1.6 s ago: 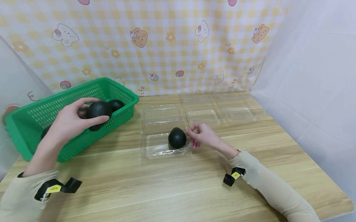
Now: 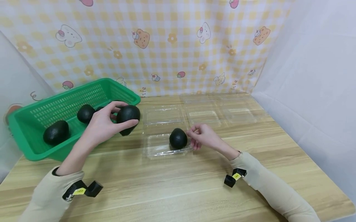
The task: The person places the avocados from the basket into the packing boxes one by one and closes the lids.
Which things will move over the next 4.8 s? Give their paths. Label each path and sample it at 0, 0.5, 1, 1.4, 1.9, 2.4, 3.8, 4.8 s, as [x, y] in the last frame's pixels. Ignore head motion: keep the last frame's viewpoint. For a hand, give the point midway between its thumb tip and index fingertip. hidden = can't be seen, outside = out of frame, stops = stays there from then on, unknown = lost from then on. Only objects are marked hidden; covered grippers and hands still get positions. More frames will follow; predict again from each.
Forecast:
dark avocado: [128, 119] [134, 121] [144, 126] [149, 130] [156, 134] [157, 135] [159, 141] [158, 146]
left hand: [129, 114] [136, 115] [145, 120] [150, 125] [156, 130] [158, 131] [158, 139] [147, 128]

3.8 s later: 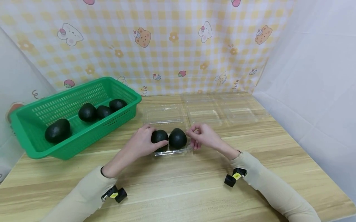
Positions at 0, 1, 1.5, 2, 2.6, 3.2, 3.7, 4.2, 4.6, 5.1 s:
left hand: [159, 138] [148, 127] [137, 125] [139, 129] [139, 128] [139, 128] stops
right hand: [185, 136] [186, 140] [186, 141] [184, 138] [182, 128] [181, 127] [182, 127] [184, 127] [184, 126] [185, 125]

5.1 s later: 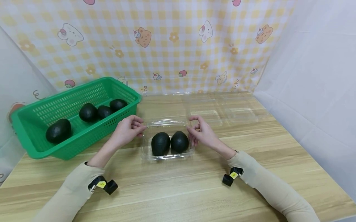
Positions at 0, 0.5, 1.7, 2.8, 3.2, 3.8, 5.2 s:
dark avocado: [161, 144] [161, 144] [161, 144] [161, 144] [161, 144] [160, 141] [158, 134]
dark avocado: [180, 142] [180, 142] [180, 142] [180, 142] [180, 142] [179, 139] [176, 132]
clear plastic clamshell box: [167, 129] [168, 130] [167, 137] [167, 139] [167, 139] [167, 138] [166, 132]
left hand: [141, 126] [141, 126] [139, 125] [140, 131] [140, 138] [139, 140] [140, 135]
right hand: [186, 124] [186, 124] [187, 125] [188, 128] [189, 134] [189, 136] [187, 139]

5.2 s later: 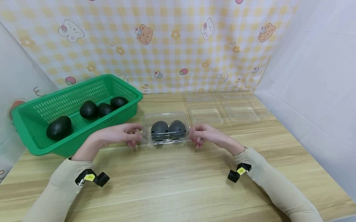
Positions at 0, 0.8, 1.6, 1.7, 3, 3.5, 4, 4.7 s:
dark avocado: [160, 132] [161, 128] [161, 127] [161, 127] [160, 124] [160, 121] [159, 118] [158, 114]
dark avocado: [177, 130] [178, 126] [177, 125] [178, 125] [177, 123] [176, 121] [175, 117] [173, 113]
clear plastic clamshell box: [166, 130] [167, 126] [167, 125] [167, 125] [167, 123] [167, 119] [165, 116] [164, 113]
left hand: [140, 134] [142, 138] [143, 138] [143, 138] [144, 137] [143, 132] [144, 128] [144, 123]
right hand: [188, 137] [187, 135] [186, 134] [186, 134] [185, 132] [182, 128] [181, 124] [179, 119]

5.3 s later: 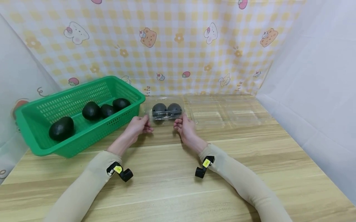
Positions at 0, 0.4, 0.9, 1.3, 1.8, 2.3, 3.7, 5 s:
dark avocado: [160, 112] [159, 109] [159, 106] [158, 104] [159, 102] stops
dark avocado: [175, 111] [174, 108] [173, 106] [172, 103] [172, 102] stops
clear plastic clamshell box: [166, 110] [165, 108] [165, 105] [165, 103] [165, 101] stops
left hand: [146, 121] [146, 117] [146, 112] [146, 109] [146, 106] [145, 104] [155, 108] [173, 113]
right hand: [179, 116] [178, 113] [177, 110] [176, 107] [177, 105] [177, 103] [166, 106] [197, 96]

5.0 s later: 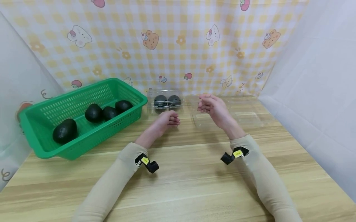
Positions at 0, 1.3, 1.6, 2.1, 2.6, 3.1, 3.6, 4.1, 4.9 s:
clear plastic clamshell box: [206, 116] [206, 116] [208, 114] [208, 115] [207, 118] [208, 122] [206, 125] [204, 127] [202, 134]
left hand: [175, 115] [193, 123] [195, 123] [195, 126] [192, 132] [190, 135] [188, 140] [186, 131] [182, 128]
right hand: [199, 97] [230, 100] [231, 103] [231, 105] [227, 109] [225, 114] [225, 119] [223, 119] [221, 125]

